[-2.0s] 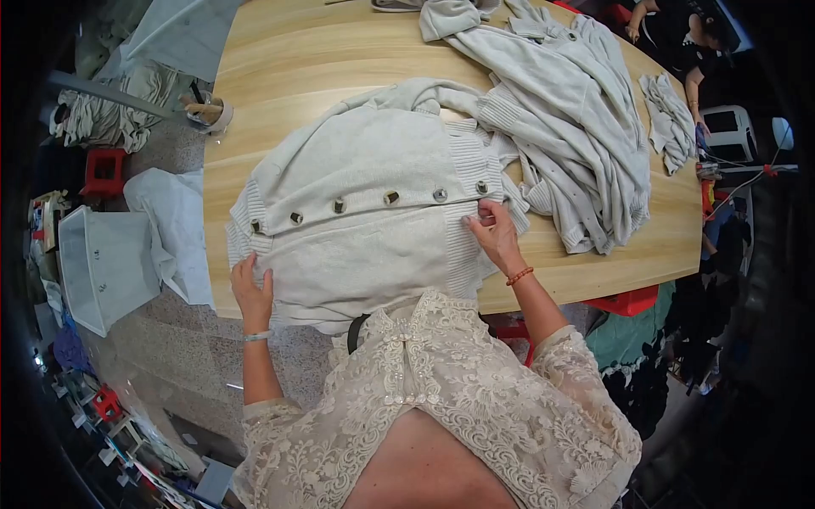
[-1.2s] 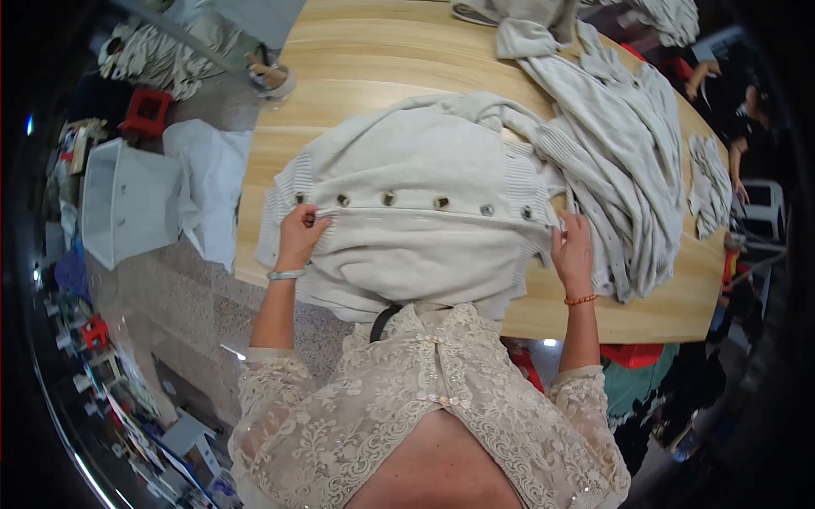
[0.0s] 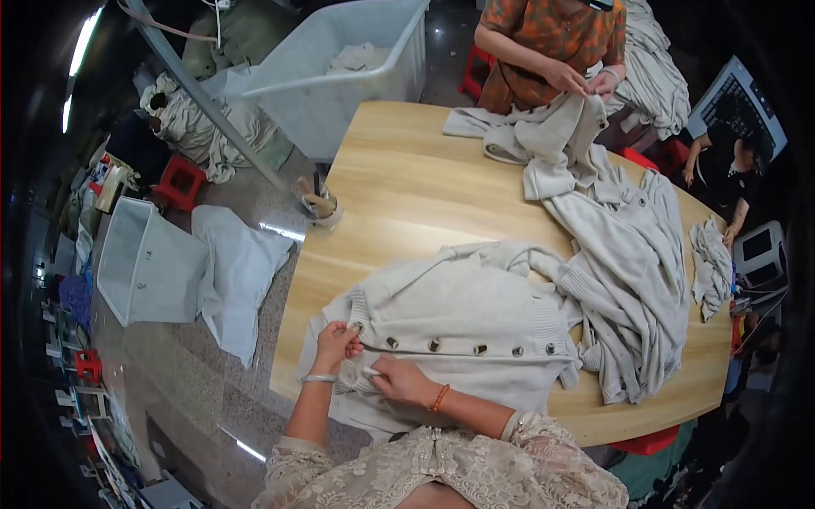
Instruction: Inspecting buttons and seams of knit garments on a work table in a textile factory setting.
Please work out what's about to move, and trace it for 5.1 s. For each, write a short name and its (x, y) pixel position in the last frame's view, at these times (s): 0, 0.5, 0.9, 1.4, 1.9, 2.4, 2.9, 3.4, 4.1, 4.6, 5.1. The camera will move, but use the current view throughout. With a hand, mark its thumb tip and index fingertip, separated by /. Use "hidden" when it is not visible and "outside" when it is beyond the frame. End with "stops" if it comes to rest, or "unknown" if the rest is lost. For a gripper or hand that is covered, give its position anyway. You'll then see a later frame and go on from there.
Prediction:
left hand: (356, 328)/(351, 327) (370, 351)/(369, 347) (371, 358)/(372, 351) (372, 363)/(377, 354) (376, 359)/(378, 352) (340, 350)/(342, 339) (397, 347)/(396, 341) (411, 360)/(411, 358) (406, 365)/(409, 359) (435, 346)/(437, 330) (447, 343)/(445, 339)
right hand: (376, 378)/(377, 373) (380, 370)/(374, 353) (387, 370)/(381, 347) (388, 364)/(384, 348) (402, 361)/(390, 351) (416, 372)/(414, 367) (416, 372)/(417, 369) (416, 373)/(415, 351) (424, 374)/(421, 367) (448, 369)/(451, 363) (457, 369)/(457, 361)

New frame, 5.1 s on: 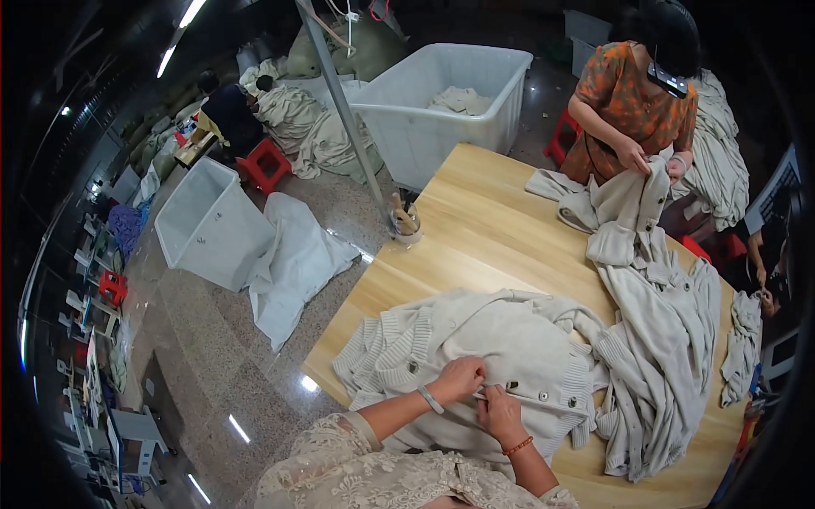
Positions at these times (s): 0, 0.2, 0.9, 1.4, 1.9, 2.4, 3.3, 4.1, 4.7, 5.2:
light grey buttoned knit cardigan: (486, 363) (487, 361) (486, 363) (485, 365) (487, 365) (488, 371) (480, 372) (489, 370) (490, 379) (480, 381)
left hand: (480, 375)/(479, 372) (484, 384)/(483, 383) (472, 393)/(479, 386) (469, 394)/(470, 389) (507, 395)/(519, 385) (513, 392)/(512, 390) (508, 400)/(510, 396) (515, 397)/(517, 389) (546, 411)/(542, 404) (537, 414)/(542, 407)
right hand: (481, 401)/(484, 394) (481, 401)/(486, 392) (486, 400)/(484, 388) (484, 410)/(483, 404) (517, 411)/(520, 406) (513, 410)/(516, 403) (520, 411)/(516, 400) (538, 422)/(541, 416) (543, 423)/(548, 413) (546, 419)/(551, 407)

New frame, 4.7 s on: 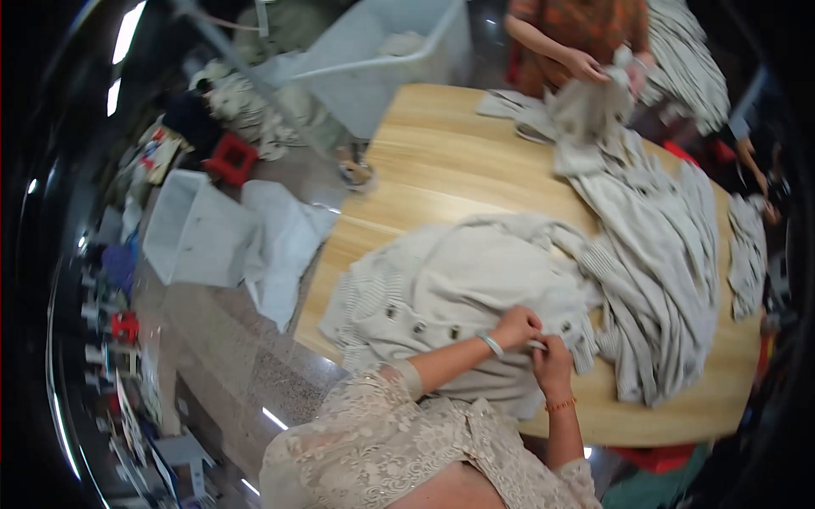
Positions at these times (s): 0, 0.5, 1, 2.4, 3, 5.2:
light grey buttoned knit cardigan: (471, 309) (460, 314) (461, 309) (481, 313) (491, 305) (397, 70)
left hand: (539, 334)/(533, 327) (527, 339)/(532, 330) (521, 337)/(523, 334) (553, 344)/(551, 345) (533, 350)/(539, 346) (385, 13)/outside
right hand: (536, 348)/(539, 336) (538, 342)/(541, 329) (539, 348)/(532, 340) (547, 362)/(557, 345) (546, 365)/(543, 351) (566, 319)/(569, 304)

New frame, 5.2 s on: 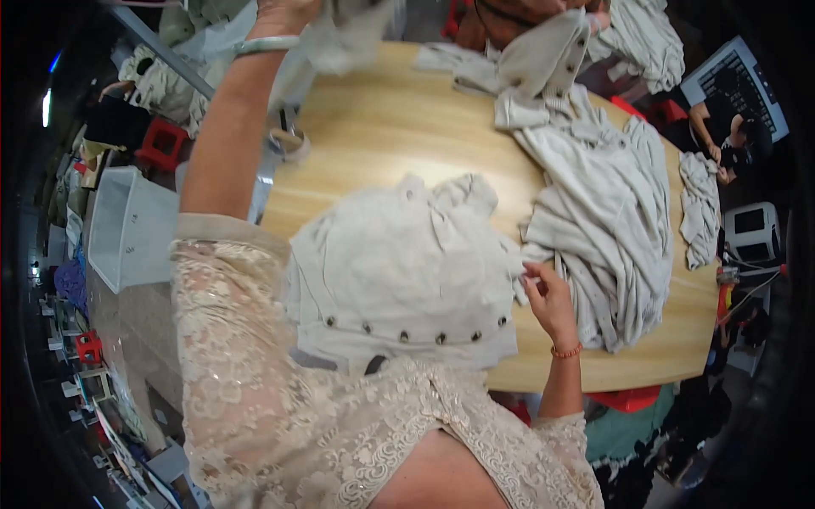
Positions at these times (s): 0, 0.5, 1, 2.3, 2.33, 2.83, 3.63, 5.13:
left hand: outside (335, 320)/(319, 304) (337, 299)/(337, 302) (304, 335)/(301, 325) (304, 337)/(302, 328) (329, 307)/(327, 301) (337, 306)/(336, 303) (334, 307)/(332, 293)
right hand: (525, 281)/(527, 266) (477, 354)/(479, 328) (489, 338)/(483, 323) (487, 321)/(493, 310) (486, 322)/(492, 312) (561, 270)/(560, 265) (346, 308)/(350, 302) (348, 304)/(343, 288)

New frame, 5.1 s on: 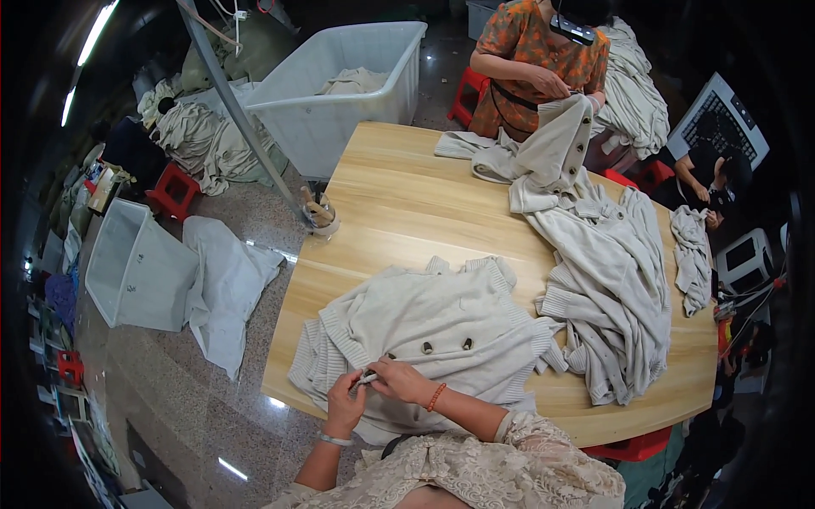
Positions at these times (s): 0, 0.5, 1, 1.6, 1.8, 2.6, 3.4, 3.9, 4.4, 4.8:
left hand: (363, 385)/(360, 372) (366, 383)/(367, 377) (363, 381)/(368, 376) (388, 388)/(395, 376) (386, 380)/(390, 364) (401, 365)/(400, 360) (398, 375)/(400, 368) (400, 373)/(401, 369) (403, 374)/(403, 369) (395, 378)/(383, 372)
right hand: (376, 383)/(370, 367) (391, 381)/(379, 372) (388, 387)/(379, 384) (405, 389)/(403, 382) (406, 382)/(407, 378) (410, 379)/(405, 360) (419, 376)/(411, 369) (421, 379)/(412, 368) (422, 379)/(414, 374) (443, 382)/(445, 378)

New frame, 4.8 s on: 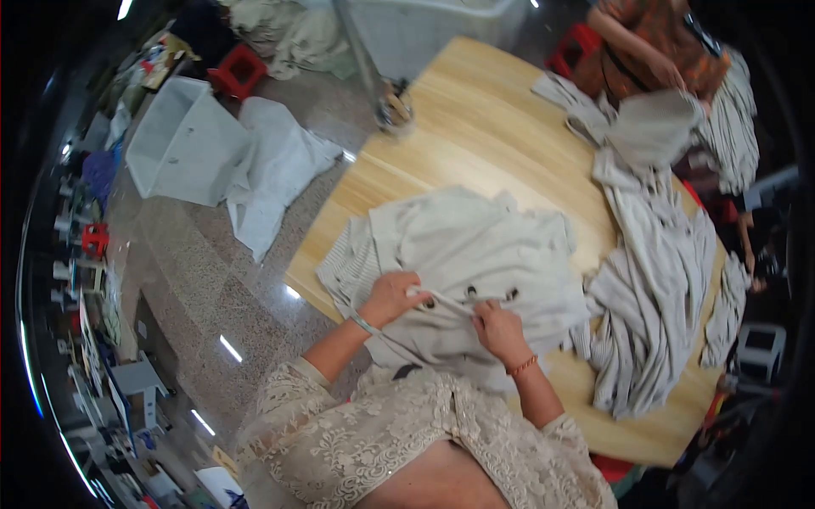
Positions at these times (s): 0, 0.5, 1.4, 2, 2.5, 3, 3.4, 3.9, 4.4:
light grey buttoned knit cardigan: (465, 288) (475, 279) (480, 281) (494, 278) (476, 280) (475, 279) (475, 278) (471, 292) (494, 280)
left hand: (429, 296)/(419, 287) (473, 290)/(473, 282) (459, 302)/(468, 297) (464, 293)/(468, 287) (505, 303)/(502, 302) (506, 318)/(512, 308) (504, 303)/(508, 297) (497, 317)/(497, 312) (534, 305)/(539, 299)
right hand: (475, 318)/(478, 315) (476, 318)/(478, 312) (479, 314)/(476, 306) (510, 330)/(514, 327) (508, 324)/(514, 318) (511, 322)/(516, 305) (519, 315)/(515, 301) (513, 335)/(516, 331) (529, 339)/(531, 336)

